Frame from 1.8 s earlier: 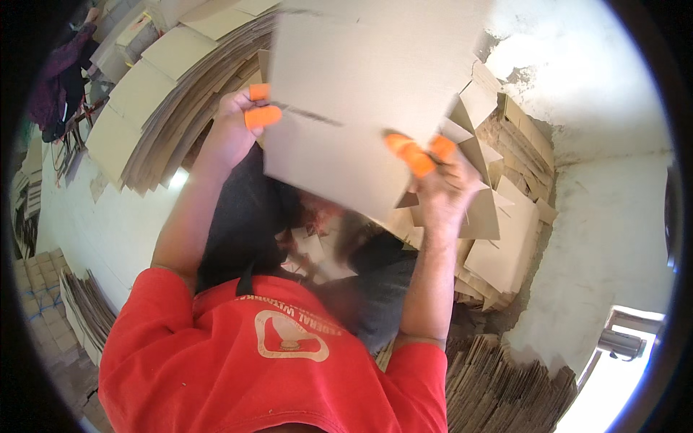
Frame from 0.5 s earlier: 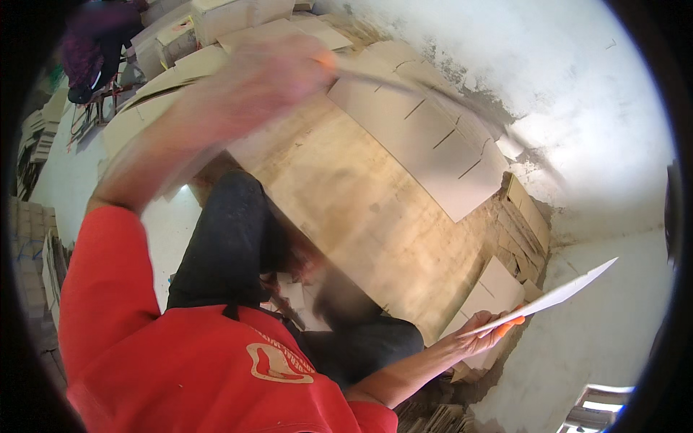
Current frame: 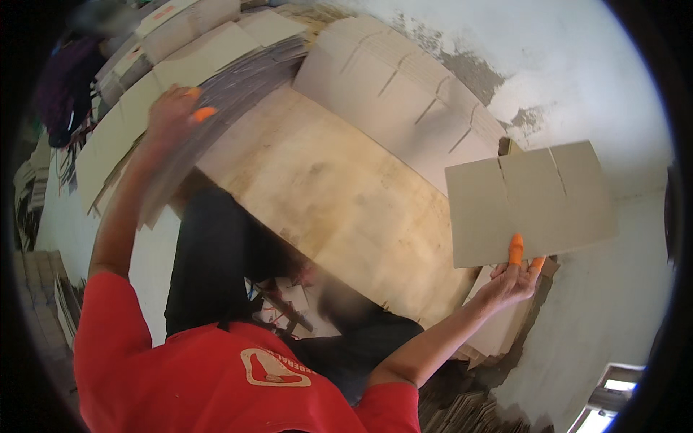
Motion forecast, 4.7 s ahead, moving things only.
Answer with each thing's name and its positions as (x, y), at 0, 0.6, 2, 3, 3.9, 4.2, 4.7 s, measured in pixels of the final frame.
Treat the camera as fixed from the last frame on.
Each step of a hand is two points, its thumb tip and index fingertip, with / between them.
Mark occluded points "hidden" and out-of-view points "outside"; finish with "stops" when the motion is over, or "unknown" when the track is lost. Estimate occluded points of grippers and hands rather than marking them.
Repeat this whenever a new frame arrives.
short two-slot cardboard piece: (528, 204) (515, 191) (496, 171) (505, 174) (490, 183) (468, 217) (450, 263)
long four-slot cardboard strip: (390, 103) (401, 118) (410, 184) (414, 197) (402, 222) (402, 233) (395, 276)
long four-slot cardboard strip: hidden hidden (417, 115) (400, 119) (390, 111) (401, 138) (348, 170)
left hand: (208, 113)/(199, 91) (437, 115)/(449, 106) (438, 200)/(445, 199) (431, 103)/(438, 103) (443, 129)/(446, 130) (442, 169)/(446, 169) (398, 181)/(416, 158)
right hand: (514, 248)/(534, 241) (506, 233)/(528, 231) (468, 226)/(491, 205) (467, 235)/(489, 229) (466, 249)/(493, 231) (455, 274)/(475, 252) (497, 309)/(513, 309)

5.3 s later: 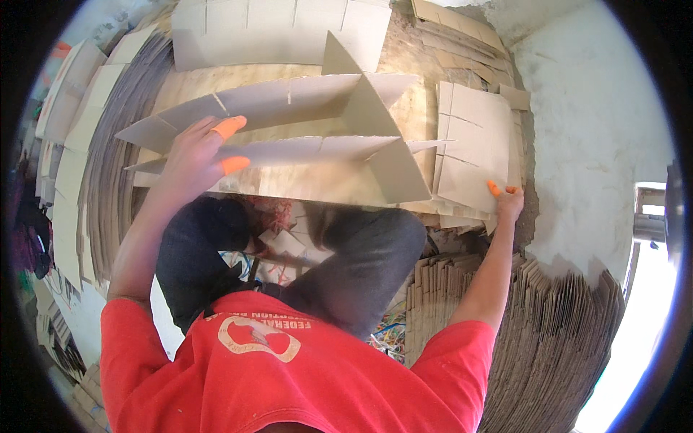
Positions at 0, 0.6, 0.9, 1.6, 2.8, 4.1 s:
long four-slot cardboard strip: (290, 152) (259, 166) (246, 169) (244, 165) (282, 154) (244, 161)
short two-slot cardboard piece: (474, 146) (446, 85) (372, 93) (333, 104) (327, 142) (251, 219)
short two-slot cardboard piece: hidden (460, 208) (460, 208) (460, 208) (460, 208) (394, 65)
left hand: (238, 162)/(240, 121) (256, 153)/(251, 143) (262, 152)/(258, 144) (262, 150)/(261, 142) (311, 166)/(336, 97) (216, 162)/(216, 133)
right hand: (492, 184)/(509, 189) (530, 146)/(545, 113) (460, 135)/(477, 79) (423, 122)/(428, 69) (487, 159)/(515, 158) (477, 107)/(499, 49)

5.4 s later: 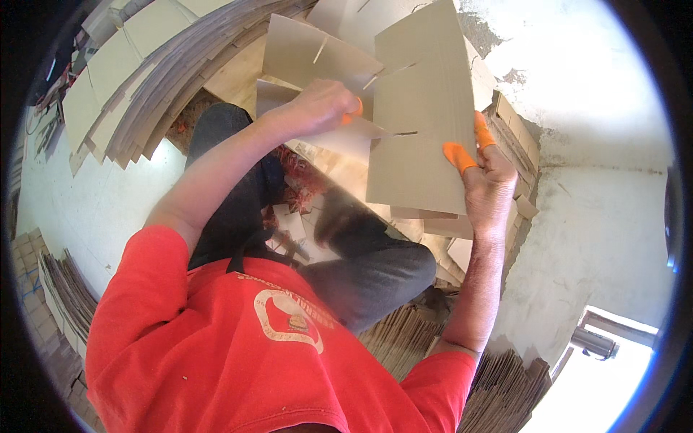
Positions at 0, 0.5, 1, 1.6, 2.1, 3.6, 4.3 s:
long four-slot cardboard strip: (341, 132) (339, 131) (344, 136) (367, 147) (366, 148) (361, 137) (306, 130)
short two-slot cardboard piece: (422, 114) (397, 106) (398, 121) (384, 144) stops
short two-slot cardboard piece: (460, 252) (460, 252) (460, 252) (460, 252) (460, 252) (531, 188) (351, 82)
left hand: (345, 117)/(350, 113) (352, 113)/(357, 108) (346, 112)/(351, 109) (382, 133)/(389, 115) (411, 151)/(410, 147) (296, 100)/(303, 78) (311, 102)/(313, 96)
right hand: (456, 148)/(479, 116) (427, 134)/(430, 115) (434, 137)/(433, 121) (442, 177)/(457, 186) (426, 190)/(434, 191) (563, 242)/(579, 232) (414, 93)/(432, 62)

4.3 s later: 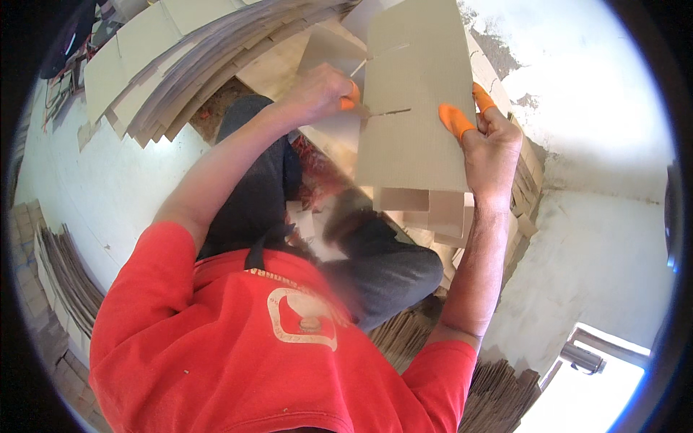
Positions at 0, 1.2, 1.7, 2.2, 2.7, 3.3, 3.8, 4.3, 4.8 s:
long four-slot cardboard strip: (338, 132) (421, 123) (221, 5) hidden hidden hidden hidden hidden hidden
short two-slot cardboard piece: (500, 235) (500, 235) (500, 235) (487, 242) (539, 209) (539, 130) (530, 136) (513, 133) (514, 131)
long four-slot cardboard strip: hidden (426, 65) (426, 65) (426, 65) (426, 65) (421, 72) (412, 83) (403, 89) (411, 120)
left hand: (348, 106)/(351, 100) (399, 95)/(410, 92) (172, 23)/(175, 6) (334, 44)/(341, 30) (441, 66)/(457, 52) (462, 73)/(467, 73) (454, 95)/(455, 94) (453, 118)/(458, 116) (467, 95)/(476, 80)
right hand: (452, 113)/(470, 87) (457, 183)/(463, 162) (491, 267)/(507, 273) (475, 281)/(481, 286) (524, 247)/(527, 252) (524, 175)/(540, 179) (511, 176)/(531, 173) (500, 171)/(516, 163) (489, 168)/(506, 161)

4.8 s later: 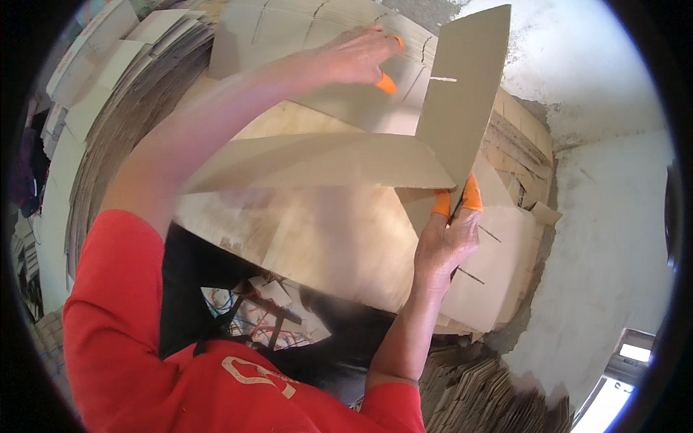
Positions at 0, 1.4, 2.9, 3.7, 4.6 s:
short two-slot cardboard piece: (460, 119) (446, 146) (420, 300) stops
long four-slot cardboard strip: (314, 162) (320, 201) (302, 202) (302, 187) (301, 176)
long four-slot cardboard strip: (319, 60) (307, 79) (306, 148) (306, 148) (276, 127)
short two-slot cardboard piece: (493, 260) (493, 260) (493, 260) (551, 303) (348, 234)
left hand: (382, 86)/(387, 57) (376, 78)/(379, 79) (266, 218)/(275, 207) (303, 226)/(315, 212) (304, 128)/(301, 120)
right hand: (444, 193)/(470, 172) (445, 234)/(476, 195) (478, 283)/(508, 285) (573, 327)/(607, 301) (389, 261)/(399, 226)

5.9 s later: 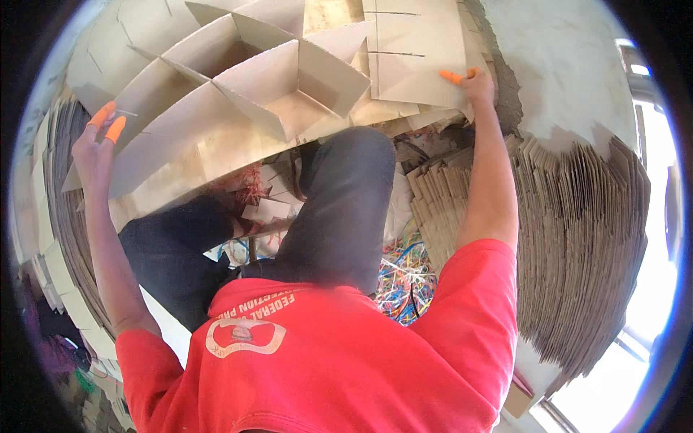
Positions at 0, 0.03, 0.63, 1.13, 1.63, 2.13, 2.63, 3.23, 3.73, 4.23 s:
long four-slot cardboard strip: (211, 108) (211, 108) (200, 121) (196, 122) (187, 127) (178, 136) (161, 146) (188, 124) (188, 124) (133, 176)
short two-slot cardboard piece: (417, 49) (423, 47) (126, 75) (86, 139) (86, 137) (101, 124) (143, 121) (157, 129) stops
short two-slot cardboard piece: hidden hidden (362, 98) (362, 98) (362, 98) (362, 98) (362, 98) (362, 98) outside (28, 271)
left hand: (117, 123)/(109, 107) (116, 124)/(108, 108) (138, 161)/(133, 149) (140, 153)/(137, 146) (138, 153)/(135, 144) (139, 154)/(136, 144) (139, 149)/(137, 141) (130, 170)/(114, 148) (123, 174)/(106, 153) (111, 193)/(102, 183)
right hand: (446, 74)/(467, 73) (450, 69)/(470, 72) outside (116, 85)/(91, 36) (109, 96)/(87, 50) (122, 103)/(105, 62) (157, 119)/(144, 103) (420, 49)/(459, 37) (471, 51)/(482, 47) (128, 56)/(96, 16)

